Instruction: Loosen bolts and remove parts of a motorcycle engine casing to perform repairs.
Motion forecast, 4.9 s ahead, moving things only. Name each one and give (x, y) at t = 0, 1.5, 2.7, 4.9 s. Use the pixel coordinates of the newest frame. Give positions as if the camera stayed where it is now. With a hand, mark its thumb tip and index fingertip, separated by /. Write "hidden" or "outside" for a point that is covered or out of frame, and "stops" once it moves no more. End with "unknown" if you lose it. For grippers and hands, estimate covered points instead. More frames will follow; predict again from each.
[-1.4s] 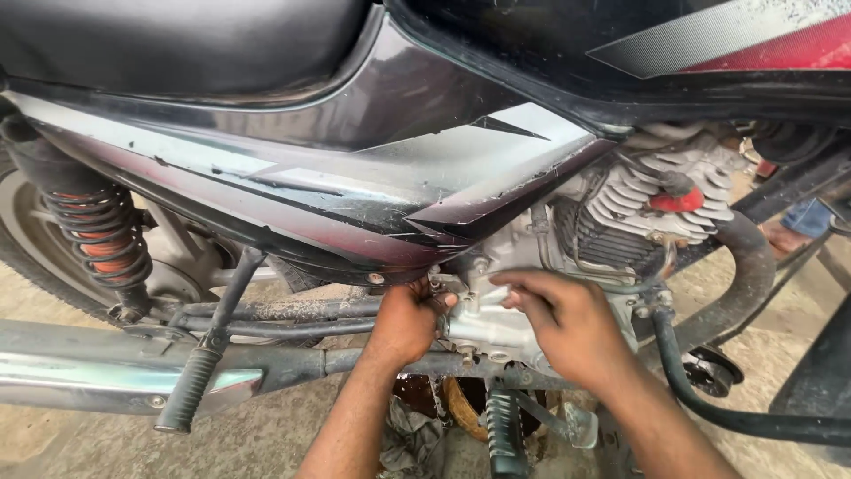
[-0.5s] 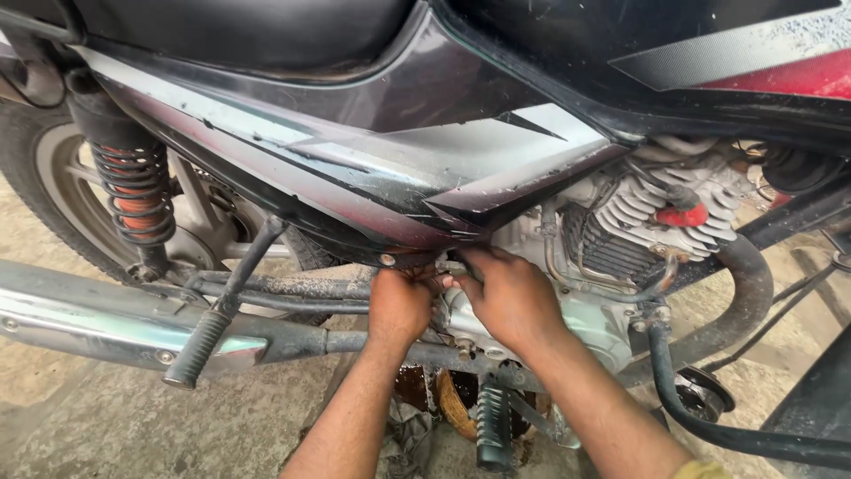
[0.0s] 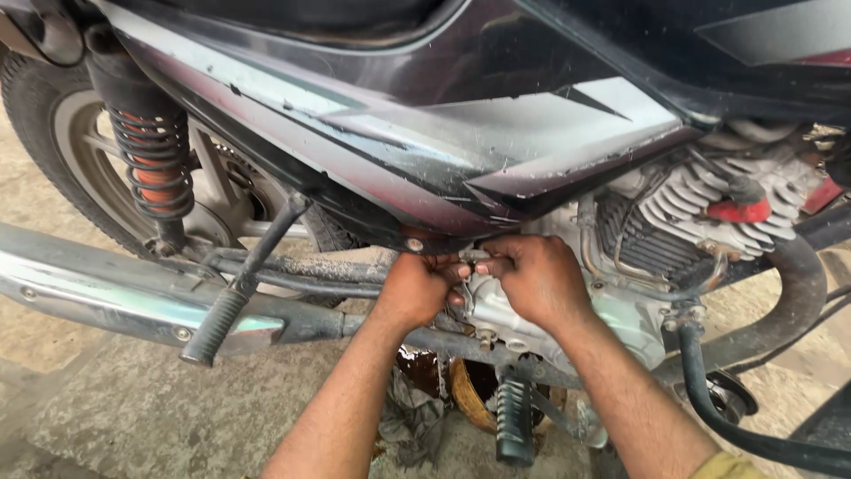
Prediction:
left hand: (466, 272)/(468, 268) (481, 308)/(483, 293) (477, 310)/(471, 301) (462, 311)/(472, 306)
right hand: (479, 263)/(486, 251) (493, 277)/(516, 243) (505, 301)/(527, 261) outside

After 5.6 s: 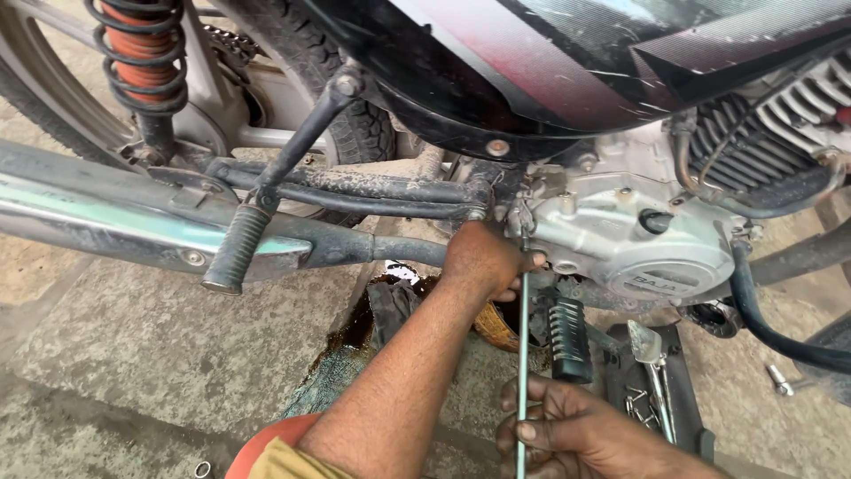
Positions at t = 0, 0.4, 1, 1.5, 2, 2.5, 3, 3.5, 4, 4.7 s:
long steel T-handle socket wrench: (523, 366) (519, 360) (506, 360) (504, 352) (504, 359) (509, 362) (502, 364) (494, 364) (490, 364) (415, 433)
left hand: (541, 259)/(523, 266) (520, 251)/(534, 262) (508, 263)/(526, 261) (510, 264)/(505, 230) (506, 265)/(508, 228) (506, 268)/(515, 238) (500, 264)/(510, 239) (493, 266)/(510, 238) (499, 250)/(503, 236) (512, 263)/(496, 262)
right hand: (516, 422)/(503, 404) (519, 423)/(498, 413) (533, 425)/(513, 409) (544, 424)/(521, 405) (540, 421)/(519, 403) (541, 408)/(518, 395) (548, 407)/(526, 397) (540, 404)/(519, 396) (543, 401)/(520, 392) (455, 478)/(449, 474)

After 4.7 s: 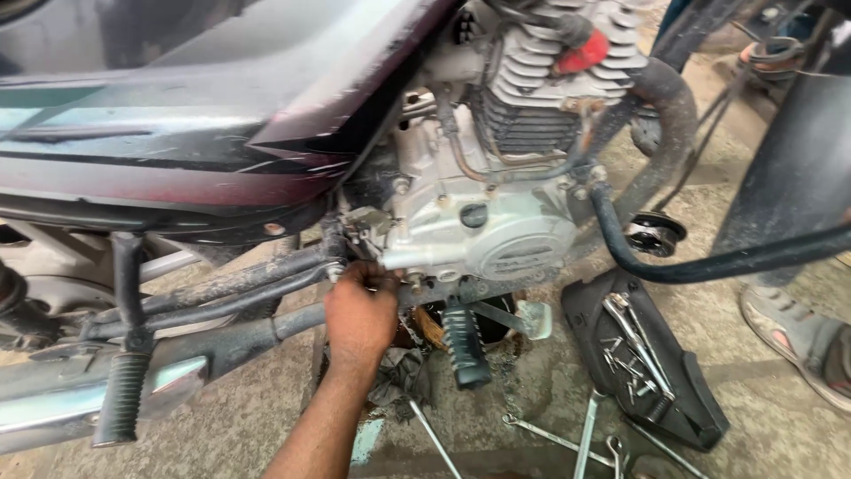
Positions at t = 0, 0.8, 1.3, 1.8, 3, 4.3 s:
long steel T-handle socket wrench: (436, 442) (445, 464) (431, 451) stops
small curved metal bracket: (368, 225) (368, 225) (368, 225) (354, 221) (342, 204) (353, 211)
small steel casing bolt: hidden (451, 432) (607, 368) hidden hidden hidden
left hand: (396, 275)/(387, 278) (469, 425)/(448, 418) (448, 343)/(426, 352) (389, 237)/(368, 248) (351, 220)/(358, 230) (359, 251)/(337, 249)
right hand: (466, 475)/(463, 472) (492, 373)/(461, 409) (598, 388)/(597, 386) (604, 421)/(586, 393) (343, 211)/(341, 194) (353, 226)/(353, 199)

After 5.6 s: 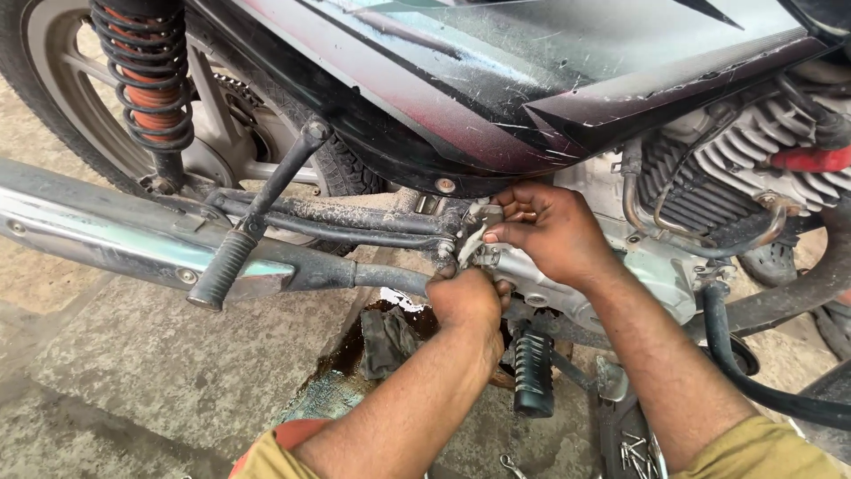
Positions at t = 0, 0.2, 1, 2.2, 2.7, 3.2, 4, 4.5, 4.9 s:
small curved metal bracket: (479, 229) (483, 231) (485, 264) outside (626, 475) hidden hidden hidden hidden
left hand: (480, 278)/(460, 263) (484, 287)/(463, 273) (479, 248)/(472, 244) (480, 255)/(482, 263) (476, 252)/(464, 225) (487, 216)/(489, 227) (536, 207)/(521, 227) (536, 212)/(525, 230) (542, 211)/(517, 227)
right hand: (491, 232)/(495, 213) (490, 240)/(491, 217) (489, 258)/(485, 255) outside outside (679, 444)/(680, 440) (683, 256)/(640, 265) (679, 261)/(632, 268) (684, 258)/(642, 267)

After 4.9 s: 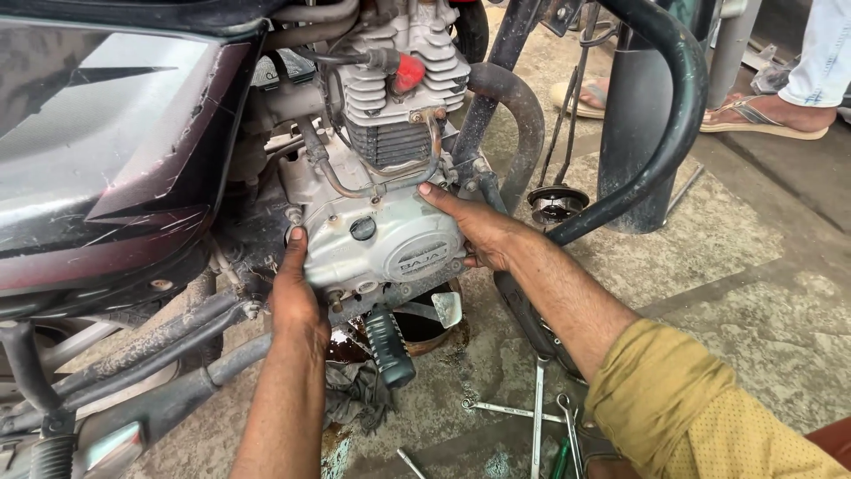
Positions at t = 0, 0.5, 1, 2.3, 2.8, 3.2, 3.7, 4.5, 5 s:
left hand: (299, 231)/(311, 247) (299, 226)/(316, 246) (299, 222)/(299, 258) (296, 234)/(308, 257) (293, 235)/(294, 272) (292, 232)/(289, 274) (296, 230)/(298, 276) (295, 237)/(286, 277) (403, 219)/(365, 193)
right hand: (428, 188)/(433, 203) (430, 181)/(432, 201) (422, 177)/(427, 194) (459, 186)/(446, 166) (438, 177)/(442, 174) (447, 176)/(447, 195) (443, 169)/(449, 190) (447, 175)/(444, 182) (453, 195)/(448, 178)

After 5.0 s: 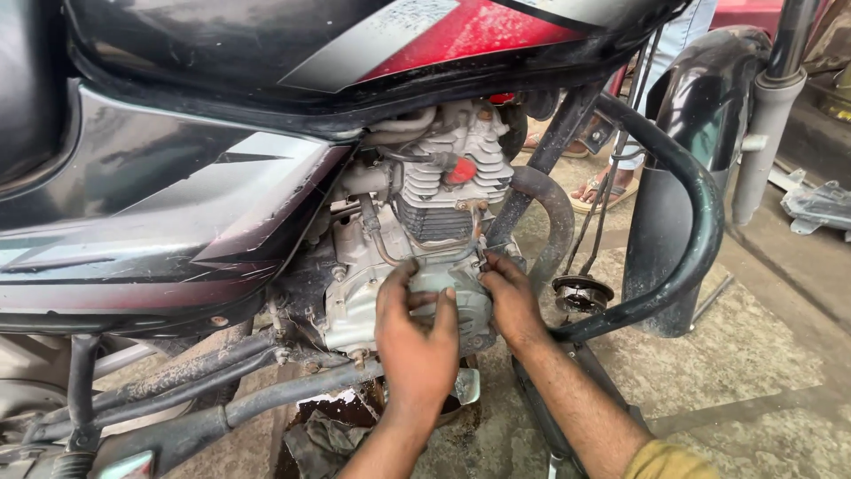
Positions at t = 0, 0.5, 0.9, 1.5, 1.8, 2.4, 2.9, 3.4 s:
left hand: (442, 298)/(409, 268) (451, 236)/(438, 233) (424, 245)/(414, 230) (421, 258)/(404, 234) (418, 257)/(403, 233) (418, 249)/(407, 235) (424, 251)/(416, 235) (422, 251)/(415, 237)
right hand: (486, 275)/(481, 257) (467, 282)/(489, 267) (474, 281)/(486, 263) (488, 275)/(480, 265) (487, 268)/(480, 267) (497, 261)/(489, 257) (483, 268)/(495, 276) (489, 264)/(496, 280)

